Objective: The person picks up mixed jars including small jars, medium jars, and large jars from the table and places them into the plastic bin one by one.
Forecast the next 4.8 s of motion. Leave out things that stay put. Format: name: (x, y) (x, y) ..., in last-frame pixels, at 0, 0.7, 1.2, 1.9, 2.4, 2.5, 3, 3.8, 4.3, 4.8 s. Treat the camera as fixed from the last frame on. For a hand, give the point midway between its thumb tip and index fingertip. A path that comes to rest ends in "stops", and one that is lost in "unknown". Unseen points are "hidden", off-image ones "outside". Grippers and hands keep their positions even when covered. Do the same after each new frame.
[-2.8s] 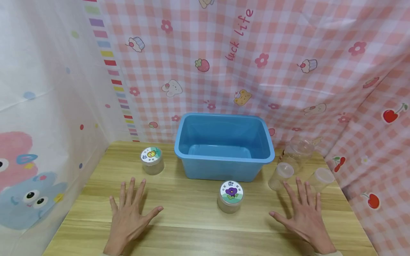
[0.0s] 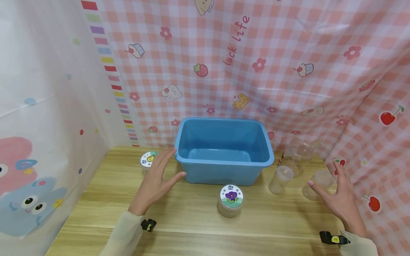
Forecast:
small clear plastic jar with translucent lid: (318, 184) (318, 184) (318, 184) (318, 185) (316, 183) (316, 183) (314, 179) (313, 170) (310, 164) (302, 154)
right hand: (317, 169) (316, 175) (317, 178) (317, 178) (315, 176) (314, 176) (313, 171) (312, 165) (308, 159) (301, 149)

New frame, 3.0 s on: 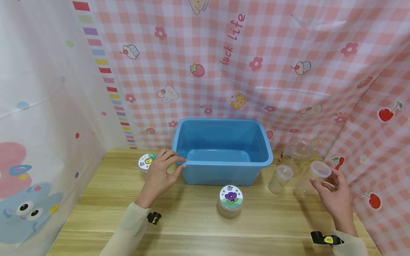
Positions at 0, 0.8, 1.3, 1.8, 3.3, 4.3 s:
small clear plastic jar with translucent lid: (314, 178) (313, 169) (309, 163) (301, 153) (263, 140) hidden
right hand: (312, 170) (311, 163) (307, 158) (300, 148) (261, 131) (261, 140)

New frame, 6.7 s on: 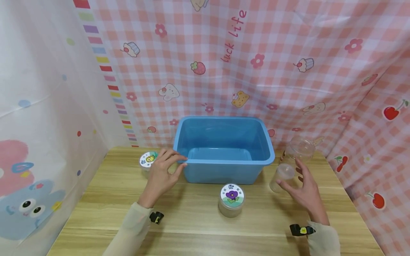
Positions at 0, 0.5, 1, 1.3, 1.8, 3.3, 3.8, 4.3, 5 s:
small clear plastic jar with translucent lid: (282, 178) (282, 178) (281, 178) (281, 178) (285, 175) (291, 155) (289, 145) (276, 136) (260, 138)
right hand: (282, 166) (279, 171) (278, 174) (279, 174) (283, 171) (287, 151) (287, 142) (273, 132) (257, 131)

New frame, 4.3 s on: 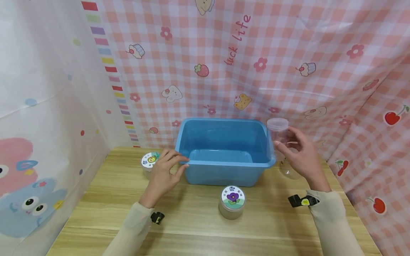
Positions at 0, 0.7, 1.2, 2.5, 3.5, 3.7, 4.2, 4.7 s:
small clear plastic jar with translucent lid: (277, 139) (262, 140) (237, 156) stops
right hand: (275, 134) (259, 134) (262, 135) (291, 141) (293, 152) (292, 152) (295, 153) (296, 152)

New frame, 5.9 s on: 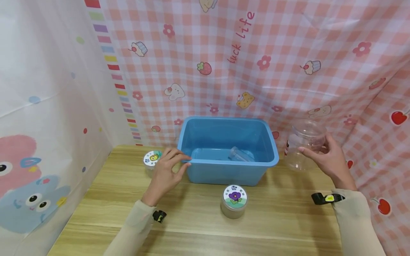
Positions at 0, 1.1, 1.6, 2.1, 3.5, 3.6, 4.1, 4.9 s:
large clear plastic jar with red label: (304, 145) (275, 132) (253, 138) (218, 146) stops
right hand: (301, 138) (270, 125) (256, 124) (258, 133) (261, 173) (262, 176) (258, 188) (248, 190)

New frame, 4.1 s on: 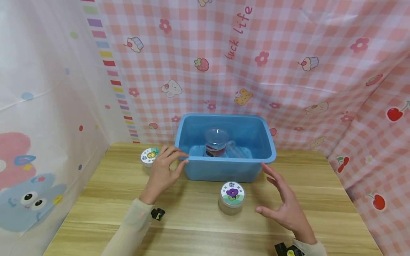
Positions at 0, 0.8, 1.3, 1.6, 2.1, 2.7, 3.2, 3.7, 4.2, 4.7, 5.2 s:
medium jar with purple flower lid: (231, 198) (231, 198) (231, 198) (232, 198) (233, 197) (231, 195) (230, 192) (234, 185) (244, 169) (254, 148) (257, 139)
right hand: (256, 185) (246, 187) (237, 190) (232, 191) (231, 191) (231, 189) (231, 185) (235, 178) (245, 163) (254, 143) (255, 132)

